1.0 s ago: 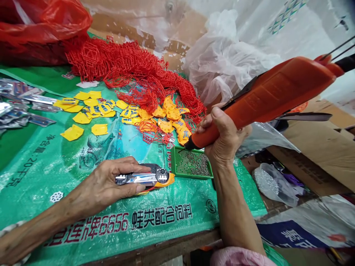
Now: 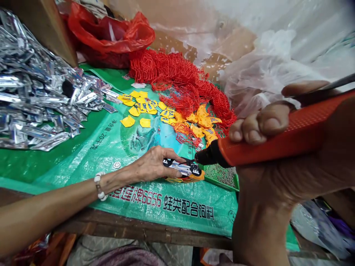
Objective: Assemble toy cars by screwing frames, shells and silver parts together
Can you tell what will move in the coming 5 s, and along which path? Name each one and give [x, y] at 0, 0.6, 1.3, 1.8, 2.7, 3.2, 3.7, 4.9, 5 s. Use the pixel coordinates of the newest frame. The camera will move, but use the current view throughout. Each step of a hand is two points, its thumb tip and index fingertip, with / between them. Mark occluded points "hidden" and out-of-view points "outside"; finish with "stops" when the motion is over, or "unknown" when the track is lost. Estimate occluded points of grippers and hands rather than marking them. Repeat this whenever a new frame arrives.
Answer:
orange electric screwdriver: [288, 134] [284, 137] [283, 147] [288, 156] [296, 149] [291, 154] [290, 155] hidden hidden
left hand: [183, 176]/[185, 166] [183, 176]/[186, 167] [183, 175]/[187, 166] [182, 176]/[187, 165] [182, 177]/[187, 165] [182, 173]/[186, 162] [183, 168]/[183, 158] stops
right hand: [348, 93]/[301, 92] [332, 103]/[288, 98] [332, 129]/[290, 109] unknown

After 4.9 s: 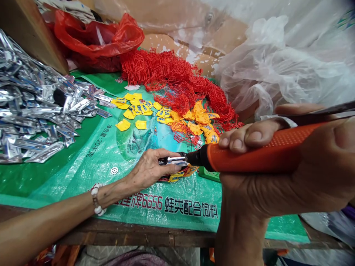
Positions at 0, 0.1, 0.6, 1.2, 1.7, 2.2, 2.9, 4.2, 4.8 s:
orange electric screwdriver: hidden hidden hidden [276, 153] [274, 143] [335, 148] [330, 144] hidden [352, 156]
toy car with orange shell and silver trim: [177, 166] [178, 166] [178, 167] [179, 169] [181, 170] stops
left hand: [183, 168]/[183, 160] [182, 168]/[183, 160] [183, 168]/[184, 160] [183, 172]/[185, 162] [183, 174]/[186, 164] [184, 182]/[187, 175] [184, 178]/[185, 177] [181, 175]/[185, 173] [180, 169]/[183, 172]

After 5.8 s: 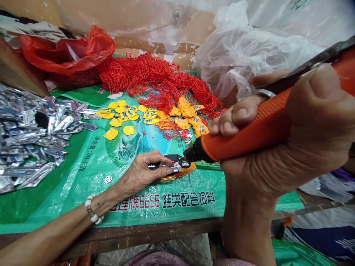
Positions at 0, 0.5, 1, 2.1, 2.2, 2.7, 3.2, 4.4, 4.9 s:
orange electric screwdriver: hidden hidden hidden hidden hidden [244, 49] [200, 97] stops
toy car with orange shell and silver trim: [172, 167] [173, 169] [173, 169] [174, 171] [174, 170] [157, 153] [153, 153] [82, 174] hidden
black toy car chassis: hidden hidden hidden hidden hidden hidden hidden [153, 156] [144, 167]
left hand: [173, 170]/[175, 166] [174, 176]/[176, 169] [174, 176]/[177, 170] [176, 176]/[177, 169] [175, 177]/[177, 168] [155, 146]/[157, 141] [148, 142]/[151, 144] [39, 179]/[50, 157] unknown

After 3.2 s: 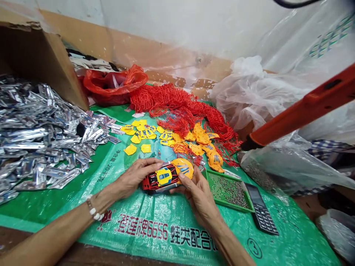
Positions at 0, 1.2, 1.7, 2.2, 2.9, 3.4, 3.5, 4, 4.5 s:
toy car with orange shell and silver trim: [168, 176] [110, 187] hidden hidden hidden hidden hidden hidden hidden
black toy car chassis: hidden [167, 179] [156, 189] [156, 186] [157, 185] [157, 186] [158, 185] [162, 183] [159, 186]
red plastic car cage frame: hidden hidden hidden hidden [154, 120] [152, 131] [154, 138] [161, 176] [158, 183]
left hand: [164, 164]/[166, 166] [81, 187]/[90, 167] unknown
right hand: [179, 171]/[179, 162] [175, 184]/[182, 171] [174, 187]/[175, 178] [176, 176]/[175, 177] [176, 174]/[174, 176] [176, 176]/[175, 174] [180, 177]/[180, 169] [173, 189]/[174, 168] [163, 190]/[153, 176]

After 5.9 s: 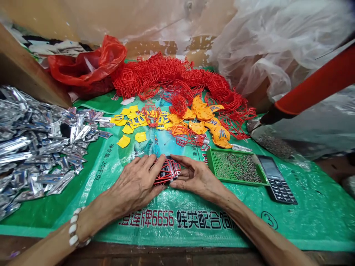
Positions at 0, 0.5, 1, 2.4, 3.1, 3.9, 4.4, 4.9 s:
black toy car chassis: [165, 172] [168, 172] [167, 172] [180, 174] [175, 176] [176, 175] [177, 173] [173, 172]
red plastic car cage frame: [165, 170] [169, 169] [168, 170] [176, 174] [172, 175] [173, 173] [174, 171] [170, 169]
left hand: [164, 183]/[165, 157] [171, 183]/[168, 156] [169, 184]/[166, 156] [178, 185]/[165, 178] [172, 188]/[169, 169] [179, 190]/[166, 169] [180, 190]/[166, 170] [176, 186]/[165, 166]
right hand: [169, 187]/[167, 158] [173, 190]/[169, 159] [172, 190]/[168, 159] [112, 159]/[109, 156] [76, 158]/[84, 153] [129, 131]/[133, 128] [126, 133]/[129, 129] [123, 136]/[124, 128]

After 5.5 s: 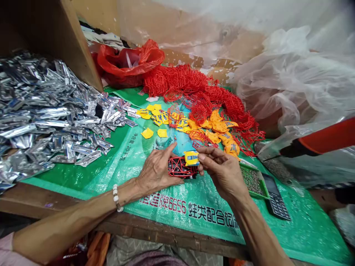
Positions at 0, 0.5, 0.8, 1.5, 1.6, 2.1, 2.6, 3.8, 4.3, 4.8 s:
orange electric screwdriver: [327, 139] [327, 139] [327, 139] [327, 139] [327, 139] [327, 139] [327, 139] outside hidden outside
black toy car chassis: [182, 168] [180, 171] [178, 171] [181, 169] [182, 169] [180, 169] [182, 169] [186, 170] [209, 176] [211, 176]
red plastic car cage frame: [181, 166] [179, 171] [177, 172] [181, 170] [184, 168] [182, 168] [186, 167] [189, 167] [213, 174] [214, 175]
yellow car roof piece: [191, 157] [179, 165] [179, 166] [180, 165] [180, 165] [178, 165] [179, 164] [181, 164] [205, 170] [205, 171]
left hand: [185, 181]/[179, 144] [184, 182]/[184, 150] [188, 183]/[183, 153] [188, 179]/[179, 139] [187, 180]/[179, 139] [187, 178]/[180, 139] [186, 182]/[182, 143] [184, 178]/[192, 167] [208, 183]/[211, 173] [207, 184]/[213, 173]
right hand: [197, 156]/[198, 151] [180, 160]/[183, 160] [182, 164]/[181, 165] [181, 173]/[179, 165] [180, 173]/[178, 166] [180, 173]/[177, 166] [179, 172]/[178, 164] outside outside [330, 124]/[309, 131]

